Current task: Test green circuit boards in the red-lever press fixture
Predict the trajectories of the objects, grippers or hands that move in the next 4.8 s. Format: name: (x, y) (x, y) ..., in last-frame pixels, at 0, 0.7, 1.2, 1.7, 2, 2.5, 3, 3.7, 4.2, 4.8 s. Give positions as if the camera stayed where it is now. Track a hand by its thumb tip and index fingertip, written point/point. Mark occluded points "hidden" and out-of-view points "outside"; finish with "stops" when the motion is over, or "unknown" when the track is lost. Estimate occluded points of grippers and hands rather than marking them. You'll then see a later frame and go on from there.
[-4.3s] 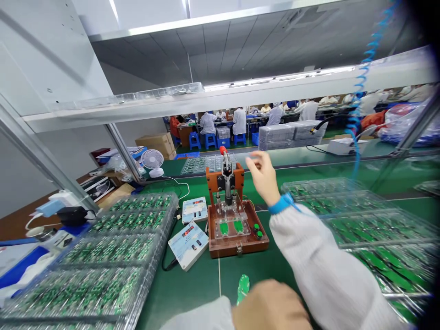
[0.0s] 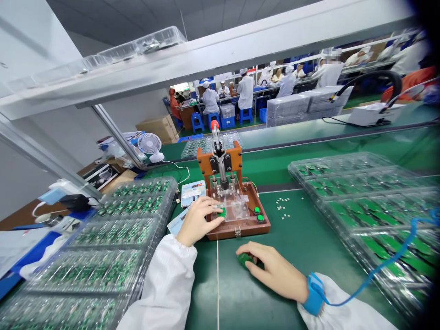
red press lever: (214, 125) (214, 125) (214, 125) (212, 124) (204, 152) (215, 172) (218, 170) stops
green circuit board: (245, 259) (235, 212) (231, 212) (231, 212) (231, 212) (231, 212) hidden hidden hidden hidden
left hand: (222, 217)/(223, 213) (225, 217)/(223, 215) (231, 228)/(228, 228) (266, 271)/(266, 251) (267, 270)/(265, 253) (264, 260)/(264, 253) (199, 217)/(197, 204) (196, 230)/(196, 197) (192, 237)/(194, 200) (192, 239)/(194, 200)
right hand: (251, 264)/(237, 255) (235, 205)/(234, 202) (244, 196)/(247, 193) (208, 104)/(207, 121) (208, 146)/(189, 131) (224, 193)/(208, 184) (225, 193)/(212, 183) stops

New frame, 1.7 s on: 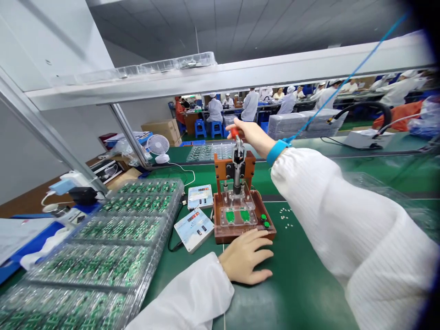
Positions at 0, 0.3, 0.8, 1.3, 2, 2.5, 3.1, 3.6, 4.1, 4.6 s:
red press lever: (234, 133) (243, 157) (240, 176) (243, 174) stops
left hand: (273, 275)/(273, 256) (274, 274)/(271, 258) (271, 264)/(270, 258) (207, 219)/(205, 206) (203, 231)/(203, 200) (199, 238)/(200, 202) (199, 240)/(200, 203) (206, 237)/(209, 231) (163, 202)/(164, 200) (165, 206)/(163, 201)
right hand: (232, 116)/(228, 130) (244, 152)/(231, 138) (244, 195)/(236, 185) (246, 195)/(240, 184) stops

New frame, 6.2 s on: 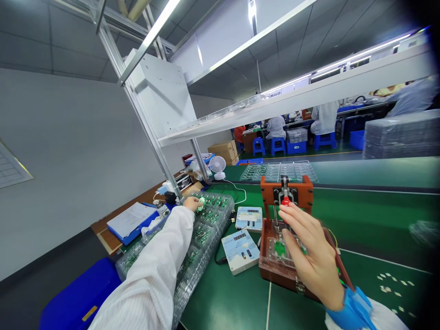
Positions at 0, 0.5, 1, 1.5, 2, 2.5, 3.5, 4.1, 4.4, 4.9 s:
red press lever: (285, 203) (287, 203) (285, 203) (287, 203) (288, 203) (290, 211) (290, 211) (290, 211) (290, 211) (297, 209)
bunch of green circuit boards: (201, 204) (202, 210) (200, 207) (197, 204) (194, 200) (260, 290) (308, 322) outside outside outside
right hand: (288, 231)/(280, 213) (288, 231)/(279, 213) (287, 232)/(280, 213) (285, 231)/(279, 212) (285, 231)/(279, 212) (303, 239)/(290, 220) outside outside (317, 244)/(308, 219) (282, 206)/(273, 192)

